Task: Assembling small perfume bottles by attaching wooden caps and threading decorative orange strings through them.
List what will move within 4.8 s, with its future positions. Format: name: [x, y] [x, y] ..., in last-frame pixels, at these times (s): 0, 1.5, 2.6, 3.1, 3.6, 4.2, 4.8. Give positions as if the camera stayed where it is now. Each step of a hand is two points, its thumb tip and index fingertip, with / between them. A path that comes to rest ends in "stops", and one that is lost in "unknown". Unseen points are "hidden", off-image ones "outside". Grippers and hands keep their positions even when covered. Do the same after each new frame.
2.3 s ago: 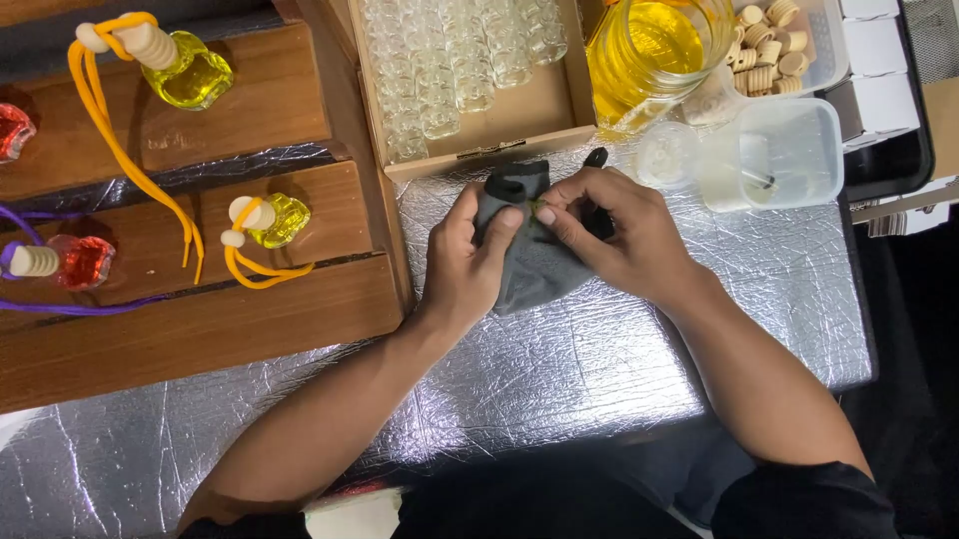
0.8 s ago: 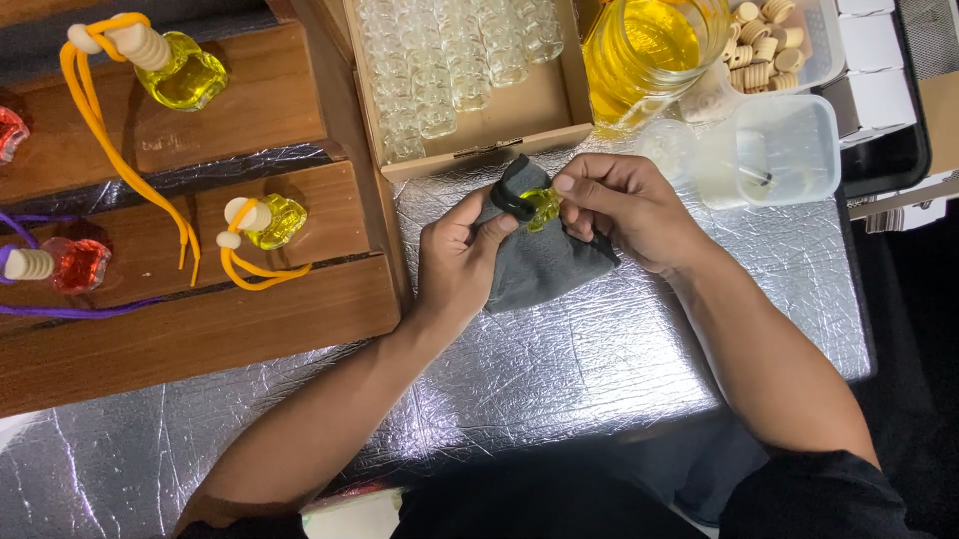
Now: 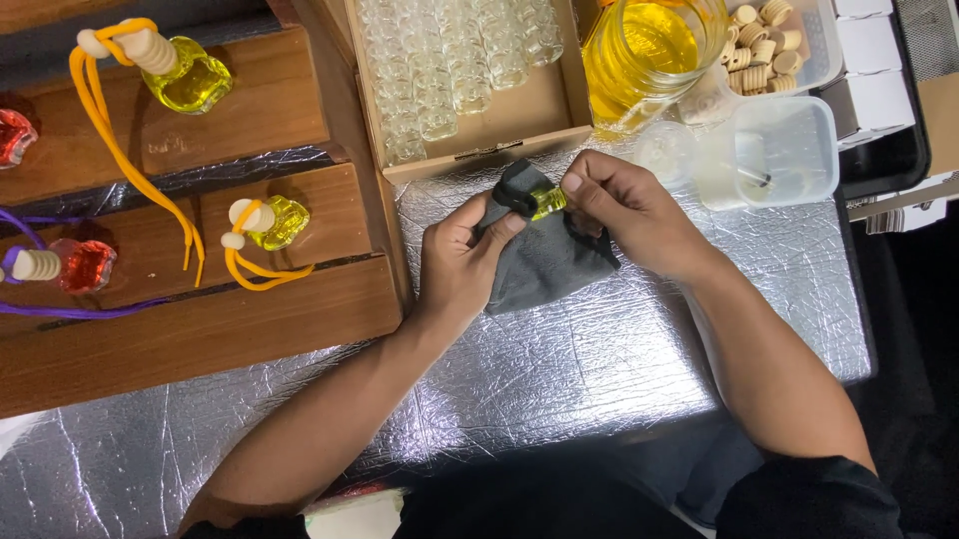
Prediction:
small uncapped bottle of yellow perfume: [547, 202] [526, 211] hidden [527, 197] [528, 211] [527, 205] hidden
left hand: [524, 215]/[529, 192] [510, 210]/[511, 198] [533, 222]/[513, 193] [514, 197]/[523, 209] [512, 198]/[513, 213] [513, 206]/[519, 195] [534, 221]/[512, 195]
right hand: [568, 183]/[573, 212] [542, 206]/[548, 235] [538, 202]/[547, 237] [549, 197]/[549, 212] [538, 217]/[539, 210] [545, 216]/[544, 206] [534, 227]/[541, 222]

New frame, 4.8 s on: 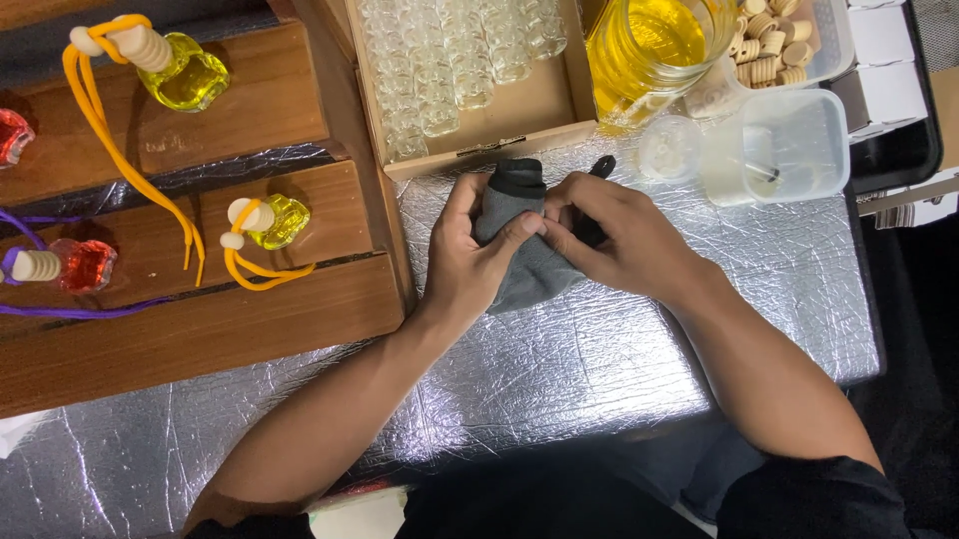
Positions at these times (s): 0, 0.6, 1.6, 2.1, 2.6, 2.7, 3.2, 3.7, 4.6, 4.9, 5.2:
left hand: [539, 219]/[517, 192] [542, 213]/[518, 189] [538, 217]/[516, 183] [529, 213]/[517, 184] [521, 196]/[524, 215] [526, 199]/[523, 192] [518, 198]/[524, 200] [511, 197]/[516, 182] [512, 193]/[519, 198] [537, 208]/[526, 206] [542, 221]/[526, 190]
right hand: [539, 225]/[547, 219] [542, 219]/[547, 215] [548, 214]/[553, 197] [555, 208]/[554, 192] [552, 207]/[553, 198] [550, 212]/[545, 200] [545, 213]/[538, 200] [547, 213]/[539, 200] [551, 216]/[538, 207] stops

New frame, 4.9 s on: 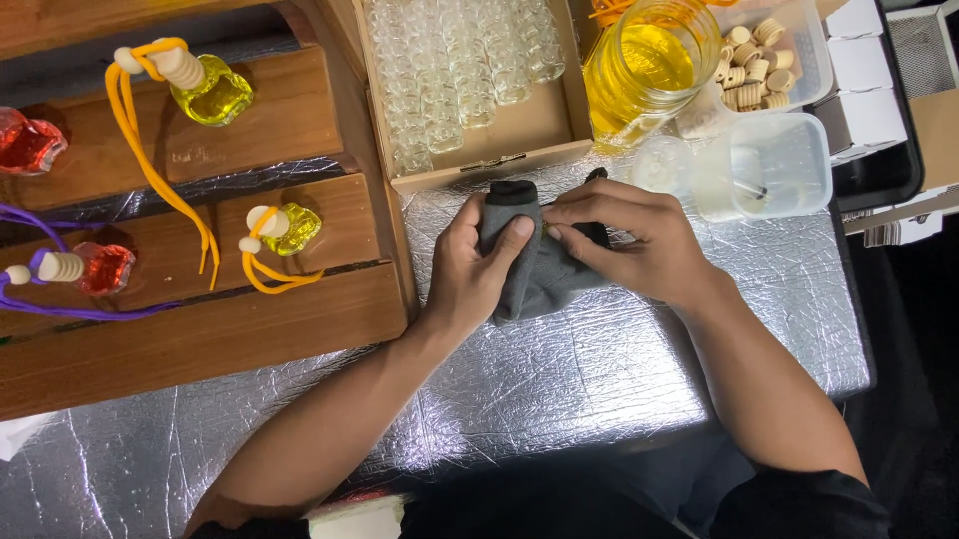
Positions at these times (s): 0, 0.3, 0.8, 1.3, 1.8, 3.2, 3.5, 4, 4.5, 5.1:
dark grey cloth: [539, 260] [540, 262] [541, 262] [546, 265] [541, 264] [537, 257] [535, 259] [539, 258] [567, 278] [471, 428]
small uncapped bottle of yellow perfume: [534, 216] [536, 216] [540, 215] [549, 220] [542, 222] [535, 208] [533, 215] [538, 197] [587, 190] [554, 243]
left hand: [534, 220]/[524, 218] [539, 232]/[524, 204] [518, 215]/[518, 201] [533, 232]/[530, 202] [513, 220]/[511, 218] [520, 213]/[521, 211] [520, 207]/[517, 205] [523, 212]/[517, 202] [542, 276]/[541, 215] [460, 415]/[461, 372]
right hand: [549, 228]/[538, 219] [547, 225]/[542, 217] [562, 207]/[555, 199] [568, 204]/[562, 199] [566, 212]/[562, 204] [553, 217]/[553, 211] [548, 224]/[549, 218] [563, 207]/[562, 200] [602, 180]/[607, 161] [553, 226]/[553, 217]

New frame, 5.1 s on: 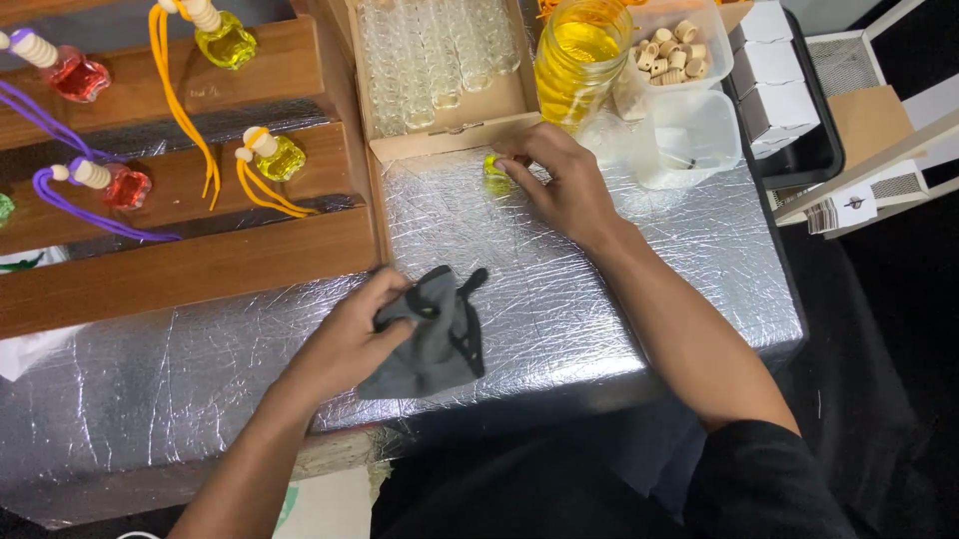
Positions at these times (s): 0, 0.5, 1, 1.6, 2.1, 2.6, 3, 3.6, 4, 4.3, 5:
dark grey cloth: [429, 341] [201, 374] [182, 365] stops
small uncapped bottle of yellow perfume: [499, 174] [496, 167] [500, 169] [501, 151] [490, 149] [490, 147] [479, 147] [486, 149] [481, 155] [483, 157] [477, 149]
left hand: [417, 324]/[422, 294] [170, 372]/[158, 330] [466, 188]/[482, 160] [483, 158]/[488, 147] [486, 165]/[493, 154] [491, 174]/[493, 155] [464, 151]/[459, 146] [445, 146]/[456, 134] [468, 152]/[468, 137] [468, 156]/[470, 148] [460, 160]/[464, 144]
right hand: [497, 160]/[496, 150] [495, 172]/[492, 151] [510, 174]/[510, 153] [505, 162]/[494, 131] [502, 154]/[491, 125] [501, 153]/[491, 125] [495, 173]/[487, 133] [493, 168]/[482, 147] [493, 170]/[489, 140] [494, 173]/[490, 144] [506, 157]/[495, 147]

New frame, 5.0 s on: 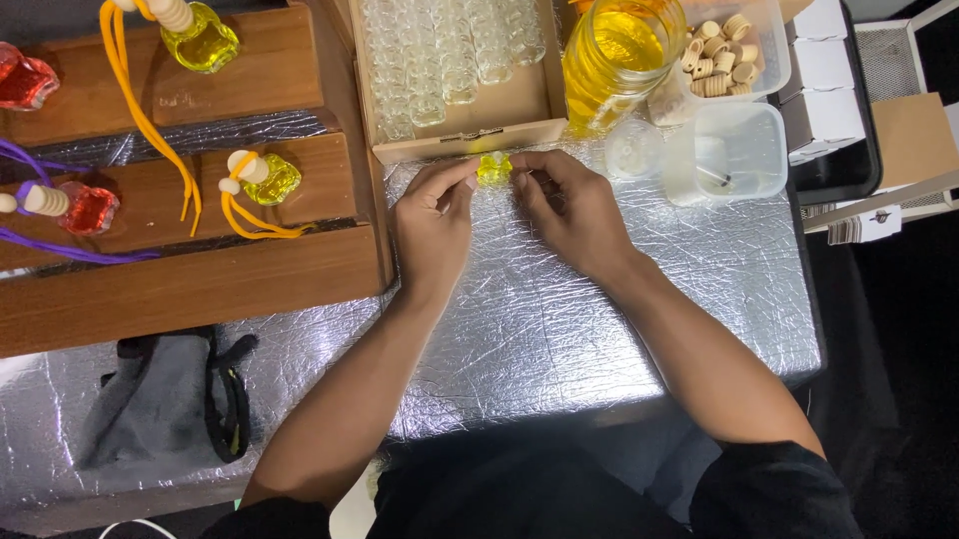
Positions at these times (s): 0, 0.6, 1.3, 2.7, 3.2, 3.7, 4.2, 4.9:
wooden bottle cap: hidden hidden hidden hidden hidden hidden [718, 35] outside
left hand: [472, 179]/[478, 162] [472, 183]/[478, 161] [451, 169]/[465, 151] [544, 235]/[563, 232] [544, 234]/[563, 231] [544, 233]/[562, 231] [541, 231]/[561, 228] [537, 230]/[554, 226]
right hand: [525, 181]/[513, 167] [526, 177]/[511, 167] [535, 167]/[526, 154] [712, 55]/[690, 45] [720, 30]/[705, 12] [683, 76]/[685, 67] [727, 34]/[696, 16] [750, 8]/outside

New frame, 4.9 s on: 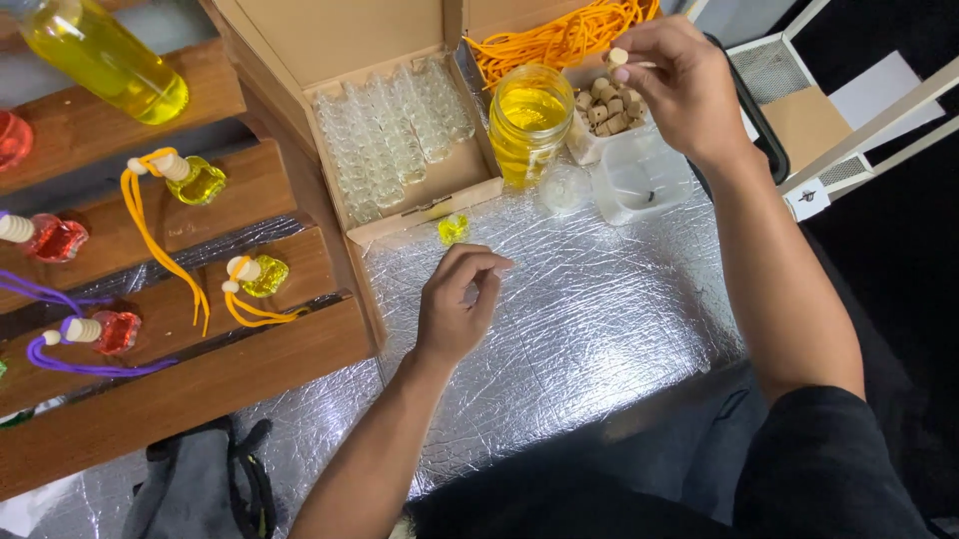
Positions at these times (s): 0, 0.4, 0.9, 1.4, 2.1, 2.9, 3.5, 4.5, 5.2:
wooden bottle cap: [617, 58] [591, 95] [504, 241] [496, 254] [501, 257] [504, 263] [510, 267] [490, 250] [497, 243]
orange string: hidden hidden hidden hidden hidden [581, 49] [586, 156] [512, 310] [515, 311]
left hand: [496, 270]/[509, 263] [496, 270]/[499, 261] [478, 251]/[492, 239] [481, 249]/[490, 237] [498, 251]/[511, 243] [506, 266]/[505, 256] [510, 269]/[510, 257] [479, 247]/[489, 235] [490, 246]/[500, 230]
right hand: [614, 68]/[615, 51] [596, 108]/[589, 72] [513, 247]/[504, 227] [503, 270]/[494, 238] [570, 182]/[560, 176] [588, 43]/[589, 49] [612, 216]/[608, 208] [503, 229]/[496, 215] [526, 237]/[525, 229]

